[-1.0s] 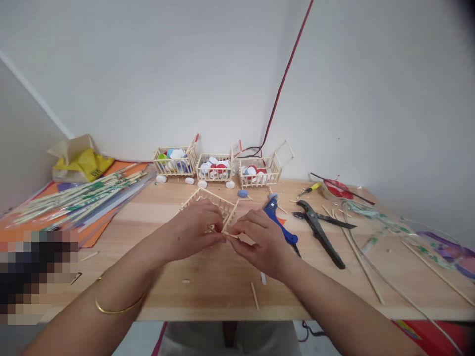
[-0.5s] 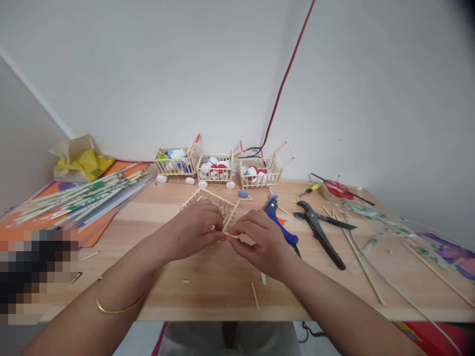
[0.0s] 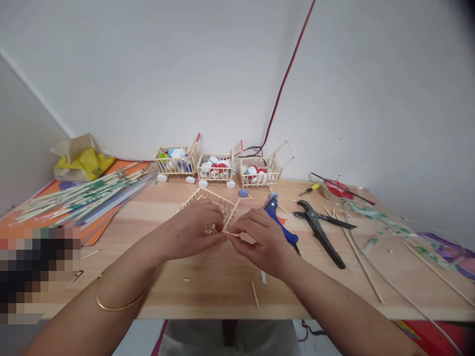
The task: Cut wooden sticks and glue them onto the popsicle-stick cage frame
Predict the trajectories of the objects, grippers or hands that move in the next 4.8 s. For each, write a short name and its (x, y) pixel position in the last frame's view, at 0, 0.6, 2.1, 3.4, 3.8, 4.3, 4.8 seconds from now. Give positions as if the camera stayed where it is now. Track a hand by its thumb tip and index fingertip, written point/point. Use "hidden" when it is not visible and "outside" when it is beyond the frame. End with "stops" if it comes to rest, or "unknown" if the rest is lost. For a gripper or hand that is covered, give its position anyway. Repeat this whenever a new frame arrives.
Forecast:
left hand: (225, 234)/(219, 239) (222, 233)/(221, 239) (222, 233)/(221, 239) (223, 232)/(220, 238) (223, 232)/(221, 238) (223, 233)/(221, 238) (211, 231)/(213, 229)
right hand: (232, 235)/(234, 237) (231, 235)/(233, 238) (231, 234)/(232, 237) (231, 234)/(233, 237) (230, 237)/(231, 235) (230, 237)/(232, 235) (282, 202)/(278, 202)

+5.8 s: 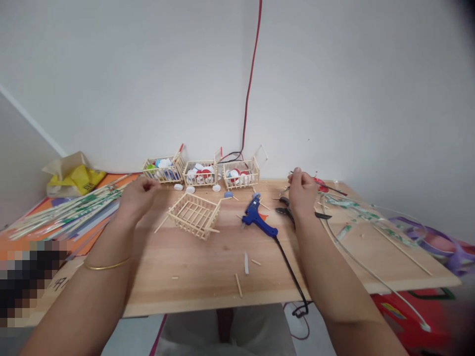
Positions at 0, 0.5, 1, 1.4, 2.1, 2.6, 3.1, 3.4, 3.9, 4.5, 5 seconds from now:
cut wooden stick: (162, 222) (159, 224) (214, 201) (239, 213) (231, 218) (226, 216) (223, 214) (223, 214) (222, 213) (210, 239) (210, 239)
left hand: (160, 188)/(160, 195) (163, 219)/(159, 219) (203, 211)/(198, 219) (226, 226)/(222, 225) (210, 230)/(213, 224) (210, 230)/(212, 232) stops
right hand: (299, 169)/(288, 180) (285, 171)/(280, 184) (248, 200)/(246, 189) (244, 209)/(241, 207) (236, 204)/(238, 196) (232, 203)/(237, 198) (230, 201)/(235, 197) (230, 202)/(235, 197) (231, 202)/(235, 197) (233, 222)/(237, 221) (217, 238)/(216, 233)

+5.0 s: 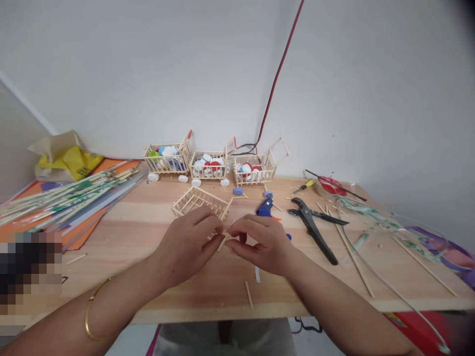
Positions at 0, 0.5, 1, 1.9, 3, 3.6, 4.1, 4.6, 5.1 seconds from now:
left hand: (219, 234)/(220, 238) (210, 234)/(206, 234) (209, 233)/(208, 238) (207, 232)/(207, 238) (207, 232)/(207, 239) (207, 232)/(207, 238) (207, 233)/(207, 238) (208, 232)/(206, 235) (215, 234)/(210, 229)
right hand: (230, 244)/(229, 239) (228, 240)/(227, 238) (226, 239)/(226, 239) (225, 238)/(226, 239) (226, 239)/(225, 239) (226, 238)/(225, 239) (225, 237)/(225, 238) (227, 236)/(227, 234) (231, 243)/(240, 223)

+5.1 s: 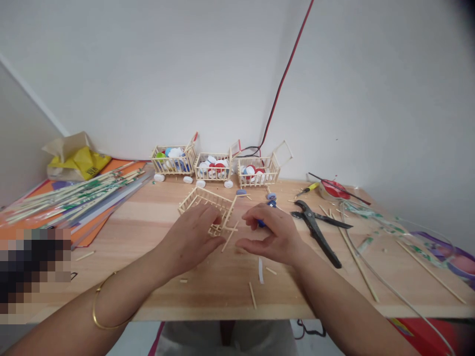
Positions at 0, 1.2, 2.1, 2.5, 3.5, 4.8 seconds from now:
wooden stick cage frame: (206, 207) (207, 208) (207, 211) (208, 212) (209, 215) (213, 218)
cut wooden stick: (229, 236) (229, 236) (229, 238) (233, 240) (258, 234) (258, 238)
left hand: (220, 234)/(216, 229) (207, 235)/(211, 234) (207, 240)/(211, 231) (209, 238)/(212, 231) (213, 222)/(217, 202) (231, 249)/(240, 249)
right hand: (236, 243)/(245, 224) (246, 211)/(244, 203) (240, 231)/(235, 229) (242, 235)/(241, 237) (269, 225)/(268, 212) (271, 245)/(278, 233)

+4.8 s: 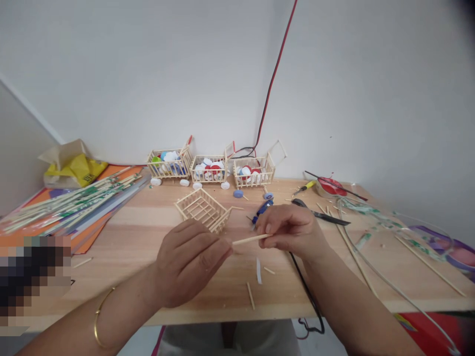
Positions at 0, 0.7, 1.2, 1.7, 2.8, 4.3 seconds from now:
cut wooden stick: (249, 239) (204, 185) (207, 192) (208, 196) (207, 204) (187, 194)
blue hot glue gun: (263, 211) (267, 216) (277, 204) (273, 217) (271, 216) (261, 236)
left hand: (225, 251)/(233, 250) (192, 201)/(198, 189) (198, 203)/(202, 201) (201, 208)/(204, 212) (201, 210)/(208, 217) (194, 198)/(198, 200)
right hand: (265, 245)/(271, 233) (270, 232)/(278, 226) (268, 220)/(262, 218) (265, 239)/(259, 233) (249, 233)/(265, 234) (239, 254)/(257, 248)

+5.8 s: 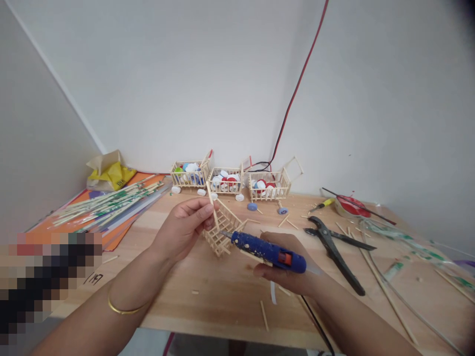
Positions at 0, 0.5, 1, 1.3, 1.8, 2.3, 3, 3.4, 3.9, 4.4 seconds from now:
wooden stick cage frame: (220, 228) (220, 228) (220, 228) (220, 228) (220, 228) (220, 228) (217, 224) (216, 220) stops
cut wooden stick: (212, 205) (212, 205) (210, 204) (209, 202) (223, 215) (239, 241) (255, 233) (255, 238) (250, 241) (249, 239)
blue hot glue gun: (268, 252) (269, 252) (271, 243) (284, 223) stops
left hand: (216, 207)/(218, 210) (215, 207)/(218, 210) (213, 208)/(216, 209) (212, 206)/(216, 206) (226, 223)/(235, 225) (237, 245)/(247, 252) (217, 256)/(223, 245) (217, 251)/(220, 245) (221, 248)/(220, 245) (220, 249)/(219, 246)
right hand: (249, 269)/(268, 264) (249, 267)/(267, 262) (255, 259)/(275, 253) (283, 236)/(292, 229) (262, 230)/(260, 230) (243, 247)/(239, 245) (262, 241)/(253, 240) (260, 251)/(250, 249) (255, 250)/(247, 251) (254, 249)/(246, 247)

